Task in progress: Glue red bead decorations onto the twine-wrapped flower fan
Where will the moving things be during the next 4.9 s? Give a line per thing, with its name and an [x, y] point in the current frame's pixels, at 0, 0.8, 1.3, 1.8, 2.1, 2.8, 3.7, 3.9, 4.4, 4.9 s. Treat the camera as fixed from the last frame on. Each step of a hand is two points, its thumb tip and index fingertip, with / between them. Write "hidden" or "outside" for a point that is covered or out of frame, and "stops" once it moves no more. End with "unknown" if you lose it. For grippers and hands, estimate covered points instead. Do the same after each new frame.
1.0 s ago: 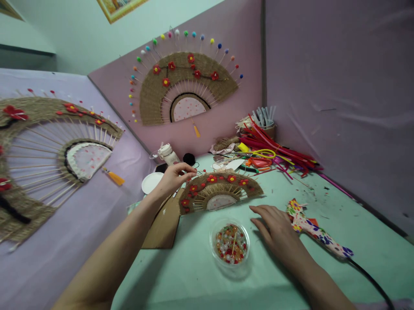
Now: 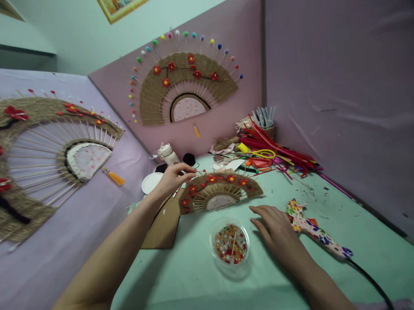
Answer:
colorful patterned hot glue gun: [309, 226] [309, 226] [309, 226] [309, 226] [309, 226] [296, 224] [294, 222] [295, 223] [299, 221] [305, 216]
left hand: [196, 174]/[196, 173] [216, 235]/[219, 236] [234, 243]/[235, 252] [240, 244]/[239, 248] [237, 243]/[241, 241] [200, 214]/[203, 209] [238, 238]/[240, 243] [239, 237]/[240, 240] [236, 240]/[240, 245] [207, 217]/[207, 213]
right hand: [254, 218]/[249, 209] [264, 213]/[259, 207] [266, 213]/[260, 208] [266, 213]/[260, 209] [265, 213]/[259, 210] [299, 224]/[301, 216] [304, 233]/[303, 224] [304, 233]/[303, 224] [307, 231]/[309, 219] [306, 226]/[307, 218]

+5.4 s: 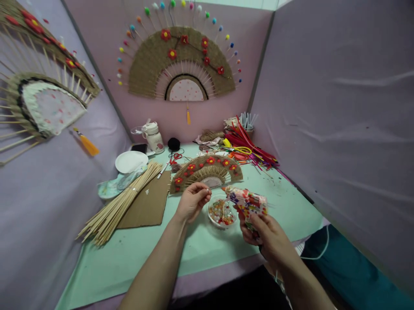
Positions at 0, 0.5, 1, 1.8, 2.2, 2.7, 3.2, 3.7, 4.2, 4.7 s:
colorful patterned hot glue gun: [247, 205] [238, 207] [238, 207] [234, 210] stops
right hand: [249, 212]/[246, 224] [239, 214]/[238, 228] [239, 215]/[236, 227] [236, 217]/[232, 230] [237, 217]/[230, 228] [236, 216]/[231, 230] stops

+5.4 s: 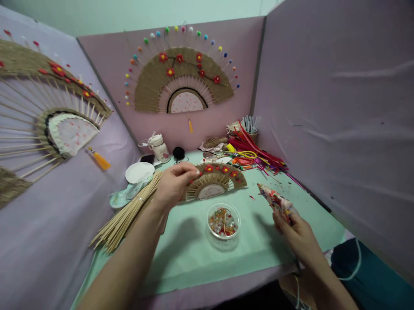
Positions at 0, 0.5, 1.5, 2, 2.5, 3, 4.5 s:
colorful patterned hot glue gun: [278, 204] [268, 207] [264, 208] stops
small white bead: [199, 173] [212, 155] stops
left hand: [200, 172]/[197, 174] [215, 156]/[212, 157] [218, 155]/[213, 156] stops
right hand: [272, 212]/[272, 218] [273, 212]/[272, 201] stops

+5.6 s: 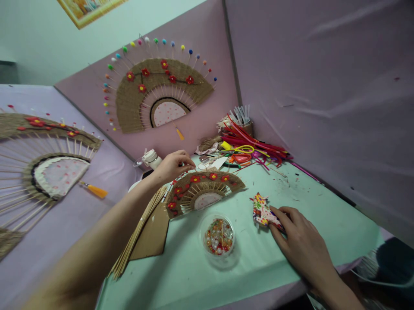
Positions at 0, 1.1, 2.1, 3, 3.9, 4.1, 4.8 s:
colorful patterned hot glue gun: [264, 213] [266, 214] [268, 215] [268, 216] [266, 215] [266, 214] [256, 237]
small red bead: hidden hidden hidden hidden hidden [217, 225] [194, 220]
left hand: [196, 166]/[195, 168] [190, 206]/[192, 206] [227, 235]/[230, 238] [228, 238]/[233, 240] [225, 238]/[228, 237] [215, 230]/[217, 228] [190, 218]/[193, 214]
right hand: [273, 221]/[270, 208] [271, 222]/[272, 208] [271, 223]/[272, 208] [271, 223]/[272, 209] [271, 222]/[270, 208] [269, 221]/[269, 209] [256, 253]/[255, 259]

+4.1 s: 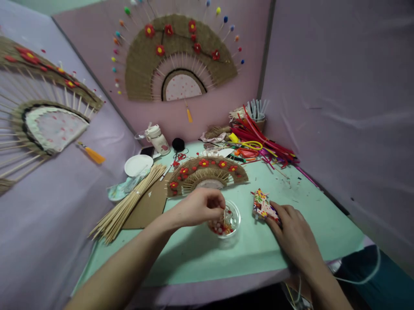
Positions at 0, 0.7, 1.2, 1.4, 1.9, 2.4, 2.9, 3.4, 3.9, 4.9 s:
colorful patterned hot glue gun: [265, 208] [260, 225] [235, 231] [235, 229] [232, 231] stops
small red bead: [224, 209] [200, 201] [197, 207] [199, 206] [199, 202] [195, 205] [198, 208] stops
left hand: [222, 214]/[223, 212] [197, 198]/[198, 195] [195, 205]/[197, 201] [197, 203]/[198, 200] [197, 202]/[197, 197] [194, 207]/[196, 204] [197, 210]/[198, 208] stops
right hand: [268, 214]/[269, 204] [261, 239]/[254, 245] [235, 245]/[231, 250] [235, 244]/[231, 250] [234, 244]/[229, 252] [233, 247]/[225, 251] [228, 245]/[221, 243] [228, 242]/[223, 250] [228, 241]/[223, 250] [227, 243]/[225, 256]

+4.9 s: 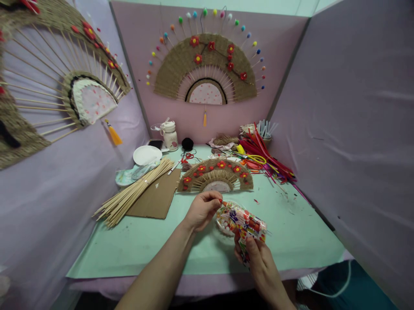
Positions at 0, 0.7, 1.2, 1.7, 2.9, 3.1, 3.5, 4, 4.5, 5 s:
colorful patterned hot glue gun: [246, 225] [246, 225] [246, 225] [261, 230] [302, 215] stops
small red bead: [221, 201] [221, 201] [221, 201] [218, 197] [226, 148] [226, 148] [242, 156] stops
left hand: [224, 203]/[219, 202] [224, 202]/[220, 203] [224, 203]/[219, 202] [219, 198]/[216, 198] [229, 149]/[223, 149] [229, 149]/[223, 149] [245, 156]/[240, 156] stops
right hand: [246, 234]/[237, 249] [247, 235]/[236, 249] [246, 235]/[238, 249] [259, 241]/[244, 242] [300, 220]/[287, 231] [301, 220]/[288, 230] [295, 220]/[285, 225] [300, 220]/[288, 223] stops

